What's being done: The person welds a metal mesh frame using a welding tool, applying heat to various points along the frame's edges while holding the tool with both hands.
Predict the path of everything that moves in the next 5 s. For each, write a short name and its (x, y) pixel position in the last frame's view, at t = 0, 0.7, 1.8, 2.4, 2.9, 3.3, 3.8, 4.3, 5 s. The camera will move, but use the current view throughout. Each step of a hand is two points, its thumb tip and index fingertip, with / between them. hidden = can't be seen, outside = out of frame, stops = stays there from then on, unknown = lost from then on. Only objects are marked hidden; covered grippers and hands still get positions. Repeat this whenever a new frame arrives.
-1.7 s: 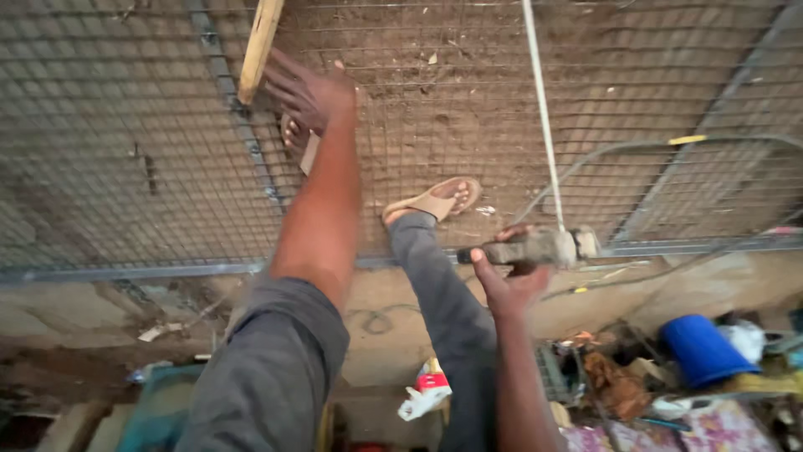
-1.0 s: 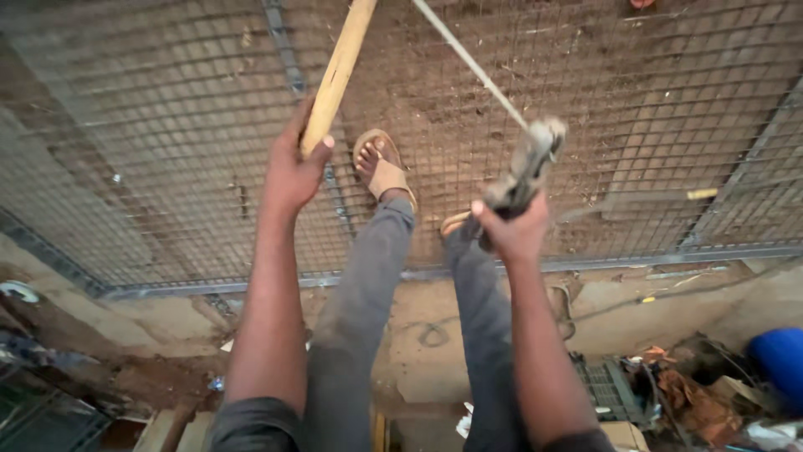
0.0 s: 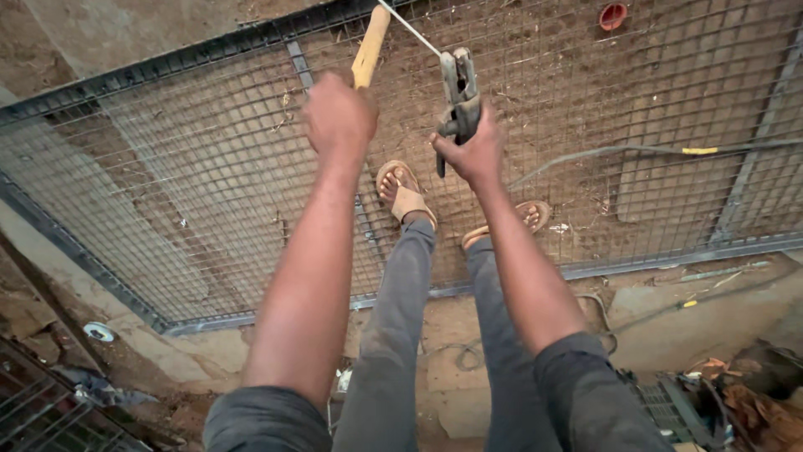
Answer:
welding electrode holder with rod: (459, 103) (501, 78) (486, 79) (483, 72) (473, 63) (451, 69) (475, 147) (228, 219) (131, 192)
wooden stick: (369, 53) (374, 44) (373, 40) (374, 48) (375, 54) (376, 58) (381, 34) outside outside
left hand: (359, 90)/(353, 82) (376, 86)/(365, 80) (377, 70)/(365, 68) (370, 75)/(365, 71) (369, 82)/(361, 78) (382, 96)/(374, 91) (304, 82)/(280, 47) (298, 219)/(315, 209) (165, 224)/(187, 210)
right hand: (435, 137)/(465, 112) (474, 86)/(494, 81) (456, 106)/(483, 78) (458, 98)/(480, 68) (449, 97)/(477, 63) (436, 115)/(462, 73) (440, 182)/(480, 151) (245, 263)/(256, 208) (100, 225)/(105, 186)

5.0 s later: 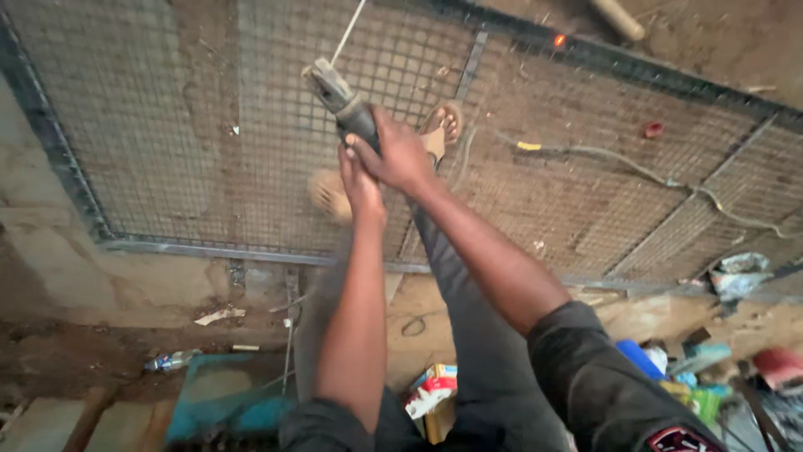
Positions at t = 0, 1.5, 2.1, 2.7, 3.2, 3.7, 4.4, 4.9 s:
welding electrode holder with rod: (349, 110) (339, 78) (321, 74) (322, 77) (323, 72) (321, 74) (325, 76) (314, 84)
left hand: (349, 150)/(348, 139) (343, 112)/(355, 106) (308, 93)/(329, 98) (309, 90)/(327, 99) (302, 89)/(321, 81) (307, 86)/(327, 93) (325, 90)/(332, 83) (306, 98)/(322, 109)
right hand: (349, 142)/(367, 104) (320, 105)/(345, 97) (307, 100)/(330, 91) (312, 103)/(303, 88) (314, 88)/(328, 75) (300, 94)/(313, 86) (295, 97)/(306, 77) (302, 110)/(323, 84)

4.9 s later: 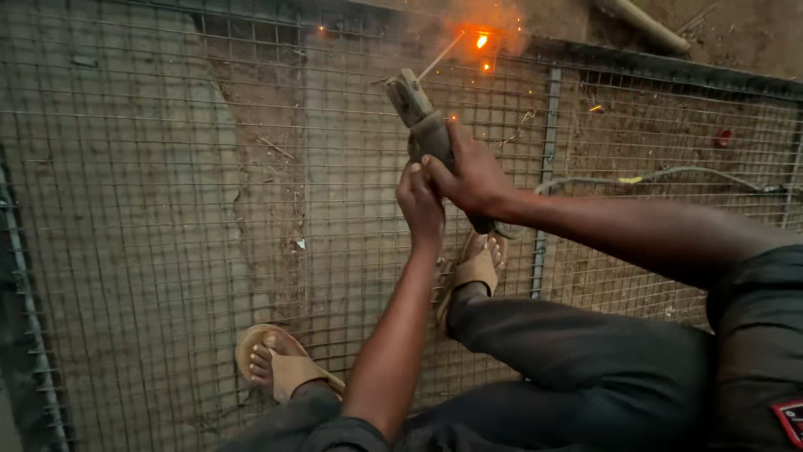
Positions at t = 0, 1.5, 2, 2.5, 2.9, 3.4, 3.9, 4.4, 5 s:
welding electrode holder with rod: (429, 134) (418, 131) (410, 134) (400, 140) (401, 137) (419, 123) (369, 158) (313, 156) (310, 141)
left hand: (413, 164)/(433, 175) (405, 157)/(421, 158) (404, 159)/(416, 165) (399, 165)/(409, 166) (398, 163)/(411, 166) (415, 165)/(412, 152) (361, 190)/(379, 173) (320, 191)/(336, 175) (339, 170)/(342, 162)
right hand: (428, 161)/(446, 126) (413, 157)/(435, 140) (411, 159)/(423, 135) (402, 172)/(401, 127) (402, 169)/(400, 140) (420, 181)/(412, 133) (389, 198)/(381, 138) (339, 192)/(319, 134) (331, 180)/(313, 121)

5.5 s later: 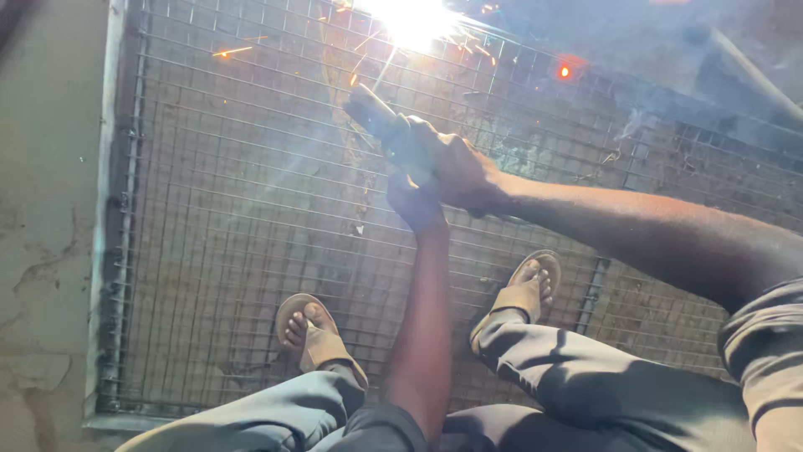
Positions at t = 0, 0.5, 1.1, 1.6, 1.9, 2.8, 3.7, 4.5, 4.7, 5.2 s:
welding electrode holder with rod: (394, 133) (380, 115) (354, 119) (399, 106) (480, 103) (452, 85) (446, 89) (438, 85) (434, 86) (391, 105)
left hand: (401, 166)/(413, 163) (382, 151)/(401, 143) (353, 155)/(369, 138) (375, 143)/(384, 134) (444, 126)/(438, 102) (432, 121)/(420, 96) (426, 123)/(415, 101) (417, 118)/(412, 104) (413, 124)/(409, 100) (394, 134)/(397, 116)
right hand: (404, 174)/(405, 114) (401, 169)/(382, 128) (380, 160)/(377, 101) (390, 150)/(400, 106) (466, 124)/(459, 115) (430, 102)/(432, 91) (420, 106)/(427, 97) (419, 114)/(430, 74) (408, 108)/(414, 87) (400, 114)/(420, 94)

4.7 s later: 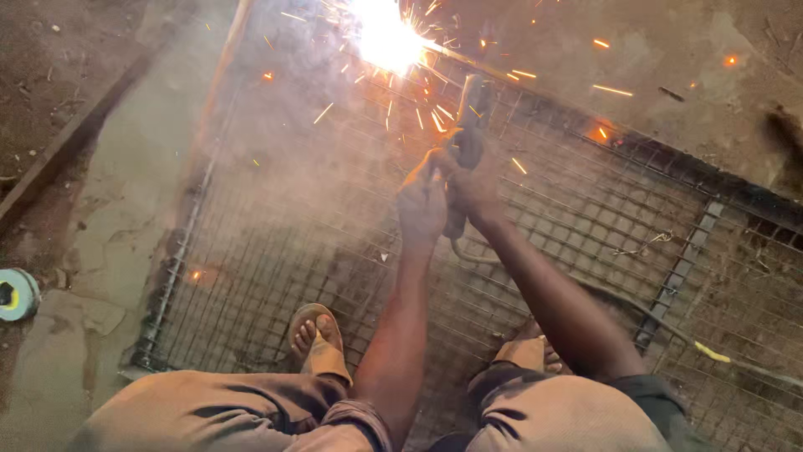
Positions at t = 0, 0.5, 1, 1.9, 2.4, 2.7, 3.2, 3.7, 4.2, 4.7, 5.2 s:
welding electrode holder with rod: (465, 141) (419, 152) (368, 165) (292, 159) (284, 150) (296, 146) (286, 142) (282, 141) (272, 133) (290, 181) (290, 202)
left hand: (439, 172)/(440, 150) (420, 178)/(428, 161) (396, 199)/(401, 182) (319, 177)/(333, 165) (306, 172)/(323, 160) (332, 173)/(356, 172) (317, 167)/(336, 158) (308, 166)/(331, 156) (300, 159)/(316, 148) (315, 193)/(308, 182) (322, 197)/(312, 197)
right hand: (438, 157)/(449, 138) (428, 161)/(450, 145) (383, 204)/(365, 144) (300, 177)/(274, 132) (294, 170)/(275, 125) (293, 166)/(285, 137) (290, 166)/(267, 142) (288, 166)/(261, 153) (282, 157)/(266, 128) (311, 195)/(272, 164) (308, 210)/(268, 186)

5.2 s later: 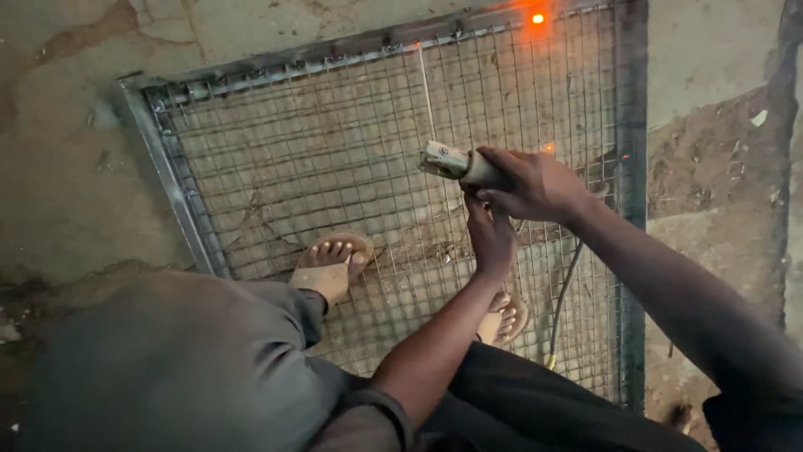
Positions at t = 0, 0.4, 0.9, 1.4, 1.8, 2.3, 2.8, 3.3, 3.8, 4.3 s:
welding electrode holder with rod: (472, 168) (468, 165) (466, 163) (462, 160) (461, 158) (458, 158) (457, 155) (453, 168) (393, 173) (392, 170)
left hand: (497, 196)/(478, 177) (495, 195)/(473, 172) (491, 193)/(485, 181) (489, 197)/(484, 182) (490, 201)/(488, 188) (493, 208)/(482, 191) (501, 209)/(483, 185) (489, 187)/(462, 166) (438, 180)/(415, 168) (440, 181)/(412, 173)
right hand: (488, 199)/(483, 145) (486, 196)/(482, 140) (478, 194)/(481, 142) (476, 192)/(473, 143) (475, 190)/(475, 141) (473, 193)/(465, 162) (471, 191)/(465, 153) (471, 194)/(463, 150) (423, 195)/(394, 147) (415, 195)/(395, 147)

